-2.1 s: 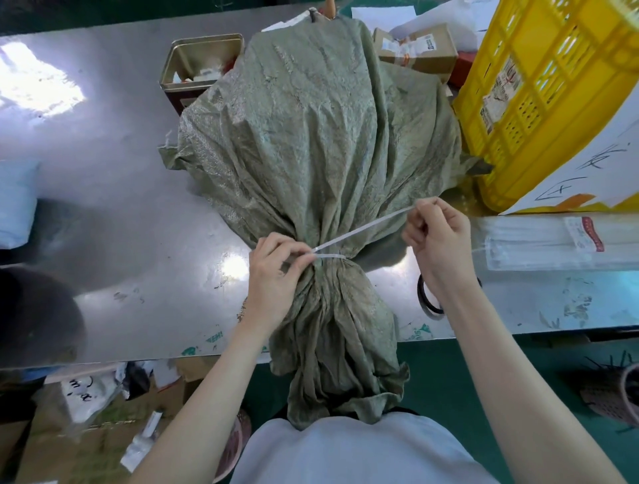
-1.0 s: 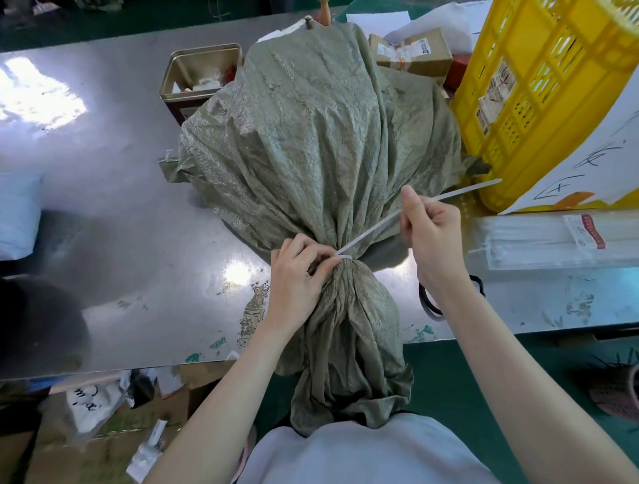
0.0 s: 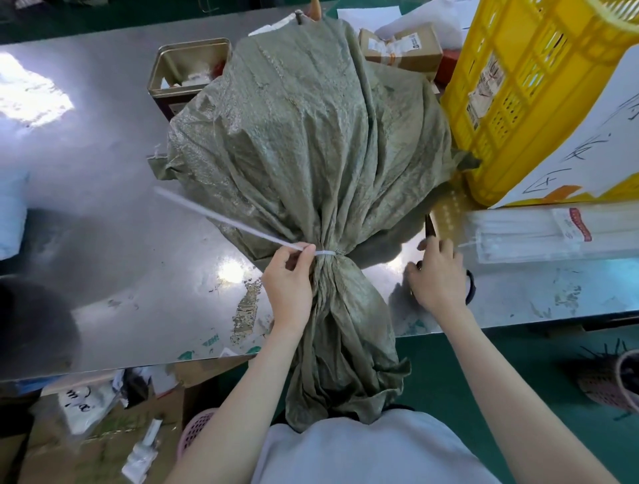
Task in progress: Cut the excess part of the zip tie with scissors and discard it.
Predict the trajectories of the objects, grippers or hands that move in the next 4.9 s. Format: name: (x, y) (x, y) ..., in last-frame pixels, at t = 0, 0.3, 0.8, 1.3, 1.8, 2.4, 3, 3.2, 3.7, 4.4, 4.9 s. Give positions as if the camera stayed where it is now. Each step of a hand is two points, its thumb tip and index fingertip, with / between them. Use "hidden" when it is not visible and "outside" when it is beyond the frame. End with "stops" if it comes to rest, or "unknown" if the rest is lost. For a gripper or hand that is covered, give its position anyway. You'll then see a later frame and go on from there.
white zip tie tail: hidden hidden hidden hidden hidden hidden (209, 306) (213, 307) (239, 298) (251, 300) (255, 360)
black scissors: (433, 250) (433, 260) (414, 288) (368, 326) (338, 317) (338, 313) (343, 326) (374, 317) (425, 268) stops
left hand: (310, 247)/(314, 248) (297, 253)/(300, 253) (278, 256)/(284, 259) (267, 262)/(276, 280) (264, 267)/(274, 283) (266, 270)/(277, 282) (259, 278)/(267, 297) (262, 283)/(267, 299) (283, 277)/(292, 289) (297, 283)/(302, 297) (265, 347)/(287, 365)
right hand: (415, 263)/(424, 252) (434, 279)/(443, 266) (401, 287)/(404, 284) (369, 314)/(347, 321) (330, 290)/(324, 318) (323, 302)/(330, 326) (321, 323)/(342, 339) (349, 312)/(365, 327) (420, 276)/(429, 266) (393, 268)/(385, 266) (331, 322)/(345, 339)

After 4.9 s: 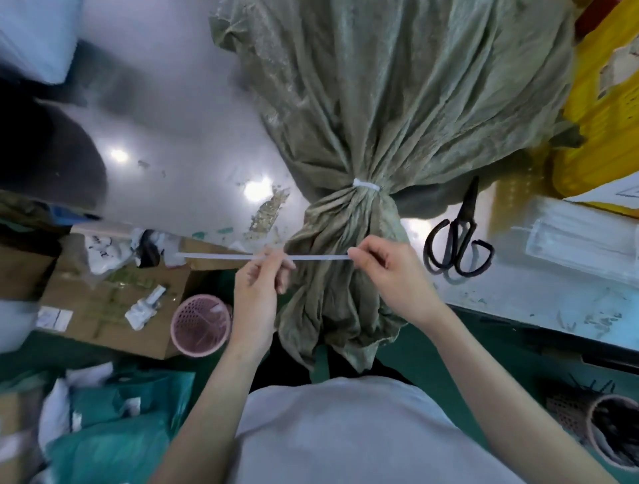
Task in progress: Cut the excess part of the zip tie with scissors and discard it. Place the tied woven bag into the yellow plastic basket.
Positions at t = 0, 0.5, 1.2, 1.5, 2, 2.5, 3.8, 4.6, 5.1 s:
green woven bag: (384, 100) (384, 100) (384, 100) (384, 100) (384, 100) (384, 100) (384, 100) (390, 74) (383, 71)
white zip tie tail: (265, 257) (183, 328) (148, 349) (180, 340) (193, 337) hidden hidden hidden hidden
left hand: (277, 250)/(293, 273) (138, 341)/(139, 346) (126, 388)/(135, 388) (172, 360)/(179, 359) (190, 353)/(194, 344) (120, 369)/(133, 361) (303, 164)/(313, 143) (377, 144)/(344, 115) (401, 196)/(357, 121)
right hand: (350, 250)/(358, 271) (245, 296)/(262, 318) (204, 311)/(200, 317) (216, 295)/(211, 299) (223, 301)/(220, 303) (193, 325)/(182, 331) (433, 193)/(441, 160) (435, 142)/(441, 129) (442, 127)/(445, 129)

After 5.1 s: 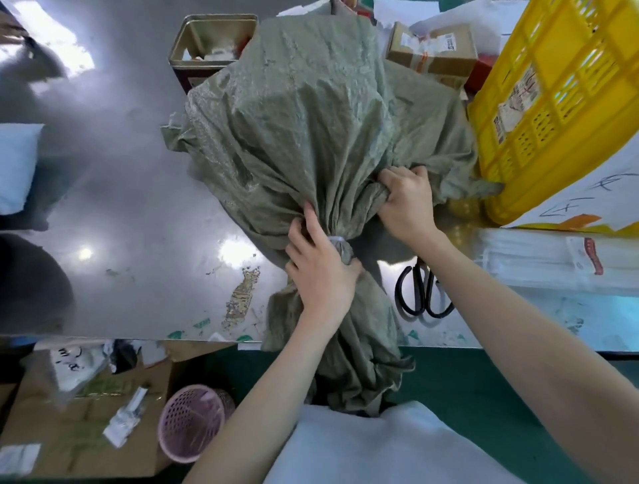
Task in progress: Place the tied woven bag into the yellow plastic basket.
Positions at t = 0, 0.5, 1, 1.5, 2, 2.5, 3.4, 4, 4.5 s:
green woven bag: (319, 155) (319, 149) (316, 133) (295, 135) (304, 146) (330, 137) outside outside outside
white zip tie: (337, 239) (329, 227) (318, 172) (265, 175) (282, 189) (316, 162) outside hidden hidden
left hand: (360, 260)/(305, 206) (332, 280)/(318, 277) (285, 213)/(270, 216) (180, 171)/(200, 170) (261, 199)/(211, 143) (259, 191)/(266, 152) outside outside unknown
right hand: (379, 193)/(382, 196) (385, 179)/(389, 190) (393, 156)/(390, 164) (347, 189)/(356, 190) (368, 193)/(355, 158) (393, 187)/(387, 166) outside outside unknown

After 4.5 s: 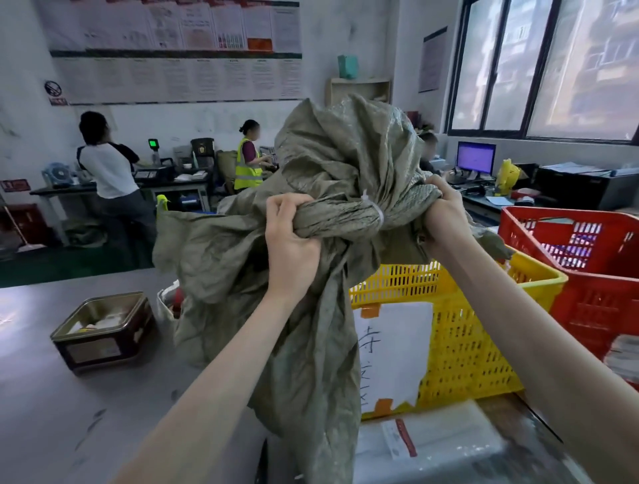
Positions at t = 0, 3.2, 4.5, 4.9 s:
green woven bag: (319, 215) (364, 215) (337, 289) (323, 284)
left hand: (312, 233)/(317, 202) (339, 151)/(330, 151) (310, 283)/(301, 258) (321, 272)/(310, 242)
right hand: (420, 206)/(404, 184) (434, 150)/(435, 141) (350, 258)/(336, 212) (343, 256)/(339, 243)

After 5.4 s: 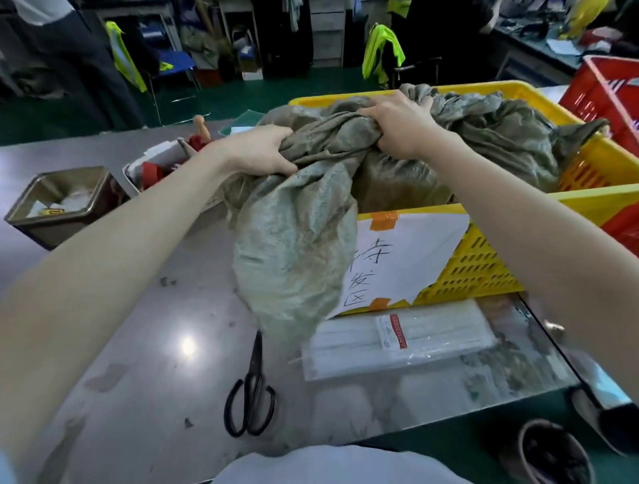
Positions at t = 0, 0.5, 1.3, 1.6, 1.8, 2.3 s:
green woven bag: (329, 180) (347, 156) (376, 158) (379, 160) (375, 154) (384, 160)
left hand: (297, 170)/(291, 158) (311, 102)/(311, 113) (340, 139)/(325, 109) (389, 158)/(345, 99) (333, 182)/(327, 109) (338, 165)/(332, 111)
right hand: (385, 131)/(355, 115) (398, 129)/(387, 120) (413, 122)/(402, 106) (414, 126)/(404, 107) (409, 124)/(401, 107) (406, 125)/(397, 106)

